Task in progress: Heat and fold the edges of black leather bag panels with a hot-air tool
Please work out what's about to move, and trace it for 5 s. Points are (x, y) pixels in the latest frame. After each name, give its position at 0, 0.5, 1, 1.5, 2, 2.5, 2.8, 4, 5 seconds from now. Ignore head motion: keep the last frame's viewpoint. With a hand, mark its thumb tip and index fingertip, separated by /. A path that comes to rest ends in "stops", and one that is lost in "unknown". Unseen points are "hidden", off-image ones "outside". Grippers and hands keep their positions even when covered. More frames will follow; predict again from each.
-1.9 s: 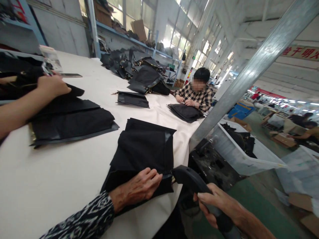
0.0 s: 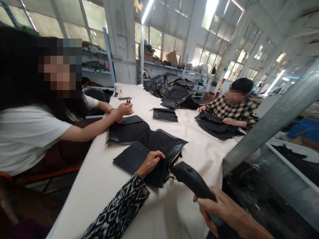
black hot-air tool with hose: (198, 186) (189, 168) (186, 184) (197, 183) (211, 174) (203, 159) (209, 163) (206, 163) (207, 154)
left hand: (158, 159)/(164, 160) (158, 160)/(163, 161) (158, 160)/(164, 161) (158, 161)/(164, 162) (163, 166)/(164, 170) (164, 164)/(164, 170) (164, 164)/(164, 170) (166, 164)/(168, 168) (166, 165)/(168, 167)
right hand: (197, 200)/(198, 211) (183, 171)/(189, 185) (179, 191)/(187, 205) (191, 192)/(200, 207) (204, 175)/(208, 184) (194, 153)/(197, 160) (202, 162)/(203, 168) (200, 163)/(202, 169) (200, 152)/(203, 160)

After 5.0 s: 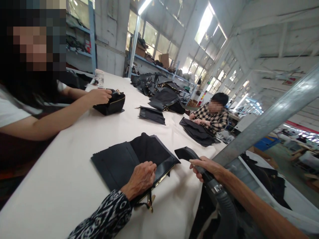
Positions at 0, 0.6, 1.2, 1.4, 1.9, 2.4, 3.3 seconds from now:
black leather bag panel with gold zipper: (137, 161) (138, 162) (137, 162) (141, 163) (136, 168) (134, 167) (134, 171)
black hot-air tool with hose: (196, 162) (198, 165) (223, 203) (223, 204) (197, 176) (177, 159) (180, 180)
left hand: (152, 172)/(154, 175) (156, 173)/(155, 174) (163, 164)/(167, 161) (158, 162)/(163, 162) (151, 166)/(156, 156) (148, 166)/(156, 150) (147, 163)/(154, 154)
right hand: (190, 160)/(192, 168) (192, 164)/(193, 171) (222, 213)/(221, 222) (223, 218)/(226, 234) (191, 183)/(192, 187) (170, 158)/(171, 164) (175, 186)/(180, 200)

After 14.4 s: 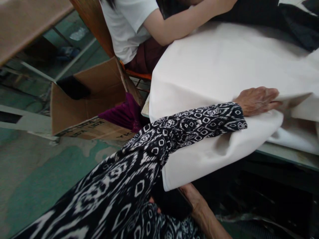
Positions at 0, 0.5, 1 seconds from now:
right hand: (169, 181)/(157, 187) (167, 183)/(161, 177) (168, 179)/(161, 179)

